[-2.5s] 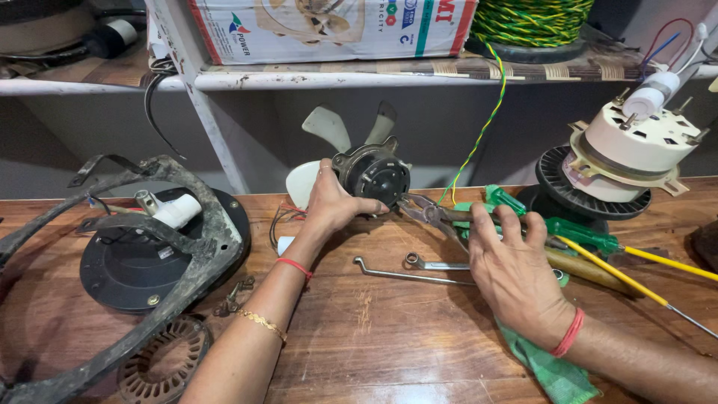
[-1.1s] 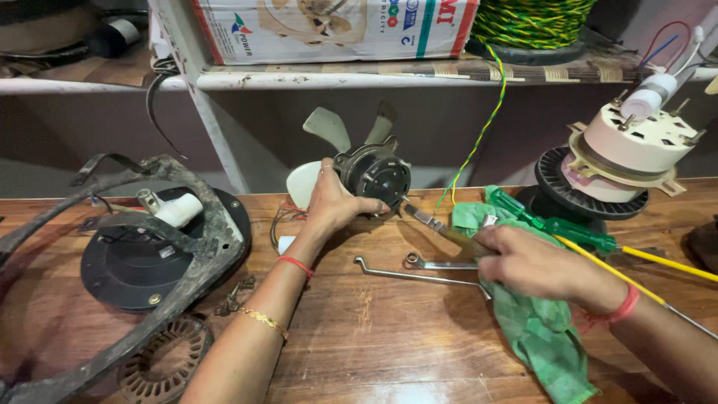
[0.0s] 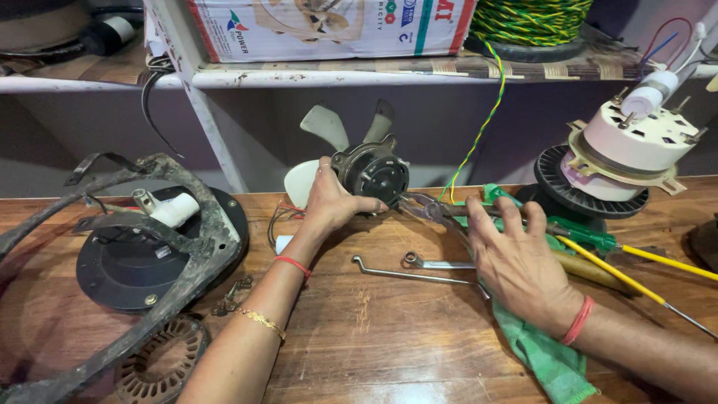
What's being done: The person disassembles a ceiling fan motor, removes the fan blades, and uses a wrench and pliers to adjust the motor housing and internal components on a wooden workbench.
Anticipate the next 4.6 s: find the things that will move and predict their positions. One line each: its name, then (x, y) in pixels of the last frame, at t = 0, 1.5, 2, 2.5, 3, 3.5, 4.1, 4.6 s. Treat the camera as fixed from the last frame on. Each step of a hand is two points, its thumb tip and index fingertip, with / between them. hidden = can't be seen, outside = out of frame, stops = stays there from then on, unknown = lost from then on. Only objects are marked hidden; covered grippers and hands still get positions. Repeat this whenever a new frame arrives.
long-handled metal pliers: (458, 219) (465, 228) (462, 232) (466, 216) (460, 220) (458, 222) (454, 224) (451, 232)
right hand: (488, 253)/(476, 216) (484, 238)/(459, 244) (489, 272)/(473, 241) (504, 259)/(489, 222) (485, 259)/(475, 221) (490, 258)/(468, 209) (488, 265)/(473, 207) (470, 275)/(477, 234)

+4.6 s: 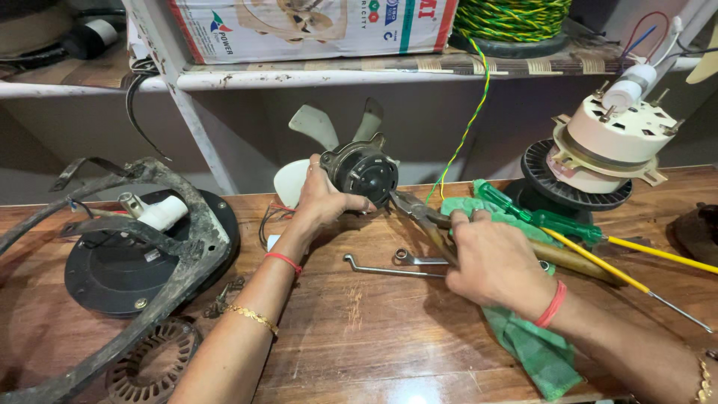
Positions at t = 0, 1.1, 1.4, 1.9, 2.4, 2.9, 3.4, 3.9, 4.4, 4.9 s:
long-handled metal pliers: (442, 228) (472, 226) (456, 192) (452, 185) (452, 185) (449, 183) (442, 188) (447, 196) (452, 180) (453, 177)
right hand: (461, 271)/(467, 229) (484, 251)/(472, 227) (494, 244)/(485, 221) (485, 219)/(493, 193) (482, 214)/(491, 193) (481, 217)/(488, 193) (476, 229)/(478, 199) (468, 204)/(439, 217) (482, 211)/(487, 181) (484, 208)/(487, 172)

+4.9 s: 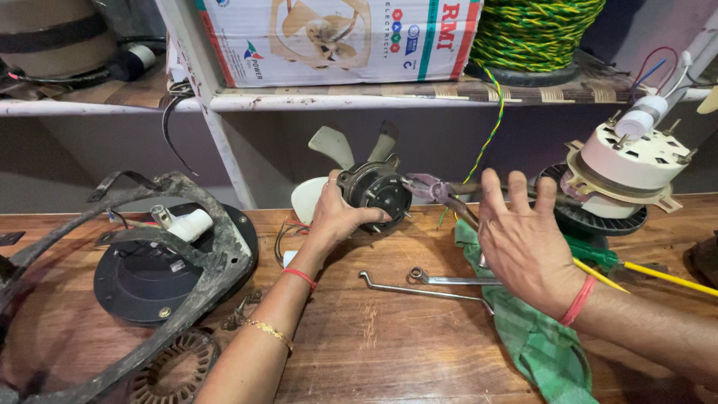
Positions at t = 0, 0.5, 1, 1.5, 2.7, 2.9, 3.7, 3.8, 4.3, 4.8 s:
long-handled metal pliers: (467, 200) (460, 213) (472, 216) (465, 202) (464, 206) (458, 218) (448, 252) (449, 272) (436, 246) (431, 242)
right hand: (497, 231)/(500, 196) (482, 244)/(493, 229) (477, 243)/(461, 245) (494, 235)/(492, 194) (490, 240)/(488, 204) (479, 256)/(483, 220) (458, 286)/(444, 281) (460, 320)/(451, 299) (452, 290)/(451, 253) (448, 278)/(450, 244)

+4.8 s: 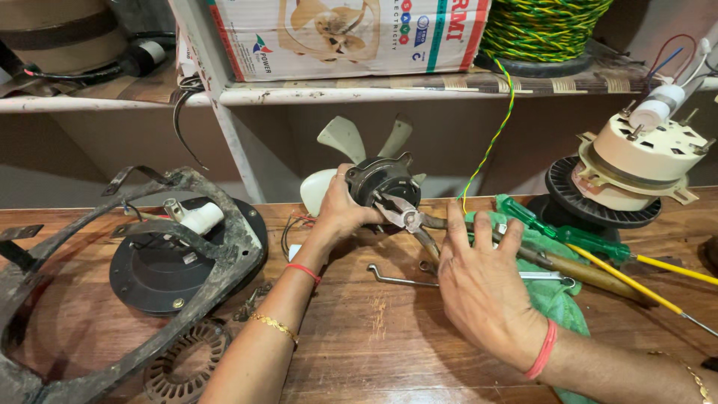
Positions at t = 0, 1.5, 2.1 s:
long-handled metal pliers: (438, 235) (433, 234) (416, 247)
right hand: (455, 270)/(457, 237) (445, 271)/(454, 238) (416, 269)/(400, 269)

